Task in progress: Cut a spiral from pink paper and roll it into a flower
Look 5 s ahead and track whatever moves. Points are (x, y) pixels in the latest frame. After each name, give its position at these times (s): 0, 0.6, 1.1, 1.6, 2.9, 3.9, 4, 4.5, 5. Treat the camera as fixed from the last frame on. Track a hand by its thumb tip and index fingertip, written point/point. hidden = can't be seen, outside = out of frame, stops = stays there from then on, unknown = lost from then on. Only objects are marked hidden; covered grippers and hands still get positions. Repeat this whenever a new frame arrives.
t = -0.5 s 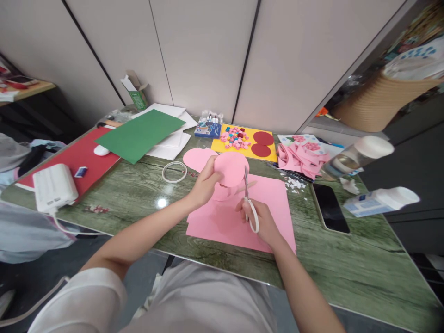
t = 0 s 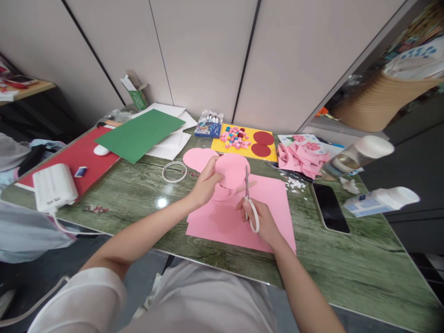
left hand: (221, 177)/(225, 167) (219, 172)/(223, 163) (229, 173)/(226, 160) (227, 177)/(228, 163) (232, 173)/(227, 159) (231, 178)/(230, 161) (230, 178)/(229, 160) (228, 177)/(228, 159) (233, 177)/(231, 164)

